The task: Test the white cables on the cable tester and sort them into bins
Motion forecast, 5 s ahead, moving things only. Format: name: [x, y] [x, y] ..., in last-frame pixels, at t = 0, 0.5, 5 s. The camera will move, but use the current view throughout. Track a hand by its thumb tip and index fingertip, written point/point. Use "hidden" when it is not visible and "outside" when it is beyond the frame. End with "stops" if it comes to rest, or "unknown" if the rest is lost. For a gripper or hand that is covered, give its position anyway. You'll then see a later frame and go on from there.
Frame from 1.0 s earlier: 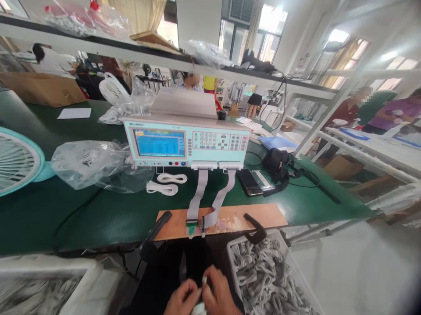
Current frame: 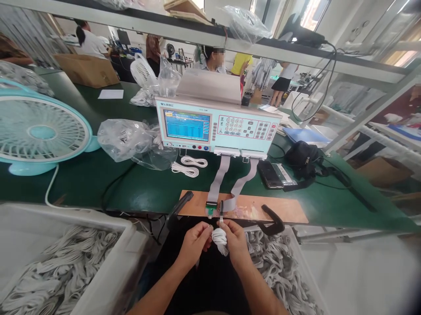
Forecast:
coiled white cable: [220, 240] [220, 238] [282, 268]
left hand: [212, 226]/[211, 236] [212, 223]/[213, 233] [231, 241]/[228, 255]
right hand: [221, 222]/[218, 227] [221, 220]/[220, 225] [277, 253]/[278, 259]

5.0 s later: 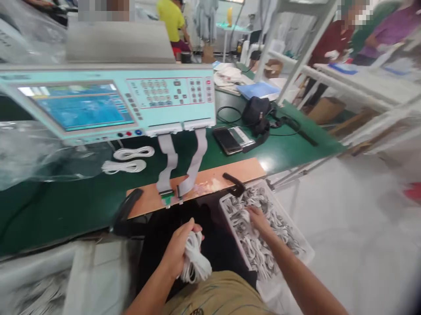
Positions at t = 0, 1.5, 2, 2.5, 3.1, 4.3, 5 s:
coiled white cable: [197, 256] [196, 239] [188, 244] [179, 250] [179, 225] [181, 227] [177, 224]
coiled white cable: [187, 268] [173, 284] hidden hidden [162, 259] [167, 246] [164, 234]
left hand: [194, 222]/[195, 234] [189, 235]/[192, 236] unknown
right hand: [243, 211]/[245, 215] [194, 246]/[191, 228] unknown

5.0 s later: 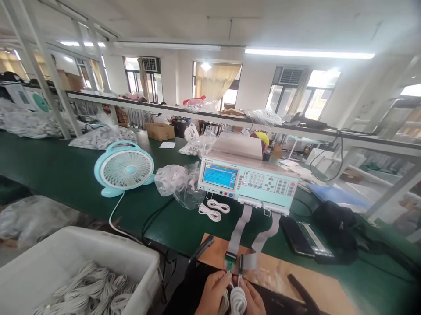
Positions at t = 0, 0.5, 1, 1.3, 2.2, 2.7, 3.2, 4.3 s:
coiled white cable: [238, 300] [238, 309] outside hidden hidden hidden hidden hidden
coiled white cable: [224, 303] outside outside outside outside outside [239, 313] [239, 306]
left hand: [233, 271]/[229, 289] [233, 271]/[231, 286] [246, 301]/outside [246, 299]/outside outside [238, 309]/outside [231, 298]/[235, 289] [230, 277]/[229, 295]

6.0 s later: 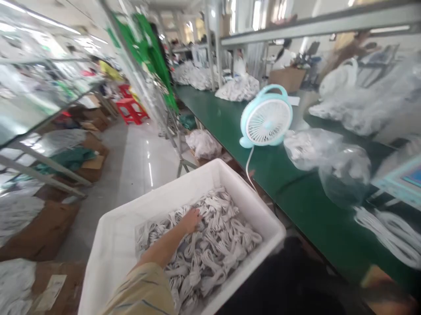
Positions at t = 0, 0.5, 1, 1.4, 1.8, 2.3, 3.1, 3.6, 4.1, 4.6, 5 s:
left hand: [198, 229]/[202, 220] [187, 199]/[185, 192] [315, 295]/[309, 289] outside outside outside outside outside outside outside outside

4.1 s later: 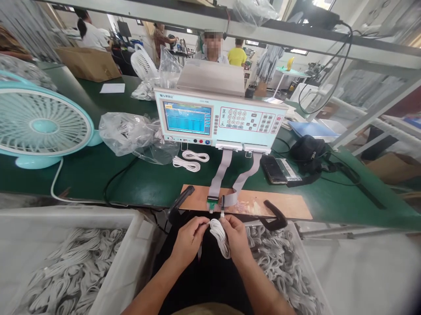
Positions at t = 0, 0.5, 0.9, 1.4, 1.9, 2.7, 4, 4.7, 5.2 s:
coiled white cable: [220, 237] [221, 234] [221, 234] [220, 233] [221, 230] [262, 259] hidden hidden hidden
coiled white cable: [199, 252] [200, 260] [198, 257] [203, 252] [206, 244] [220, 273] [237, 255] [213, 256] [210, 246]
left hand: [207, 226]/[212, 224] [213, 218]/[211, 224] [213, 216]/[211, 228] [214, 214]/[212, 228] [213, 211]/[214, 223] [227, 231]/[225, 237] [228, 273]/[236, 262] [214, 235]/[215, 243] [214, 220]/[215, 228]
right hand: [221, 217]/[222, 226] [221, 217]/[221, 225] [221, 216]/[221, 224] [221, 216]/[219, 221] [221, 217]/[218, 216] [260, 241]/[260, 248] [239, 251]/[229, 247] [224, 253]/[214, 251] [220, 240]/[210, 243]

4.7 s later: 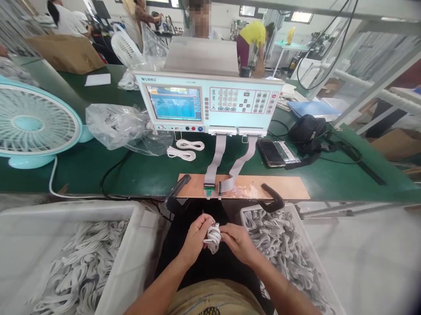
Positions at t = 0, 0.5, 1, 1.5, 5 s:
coiled white cable: [212, 238] [208, 230] [218, 218] [219, 219] [215, 214]
left hand: [213, 219]/[214, 227] [212, 206]/[213, 213] [215, 207]/[216, 207] [213, 207]/[215, 213] [207, 200]/[207, 211]
right hand: [222, 235]/[213, 234] [217, 223]/[207, 227] [221, 205]/[219, 210] [220, 203]/[219, 210] [216, 202]/[216, 205]

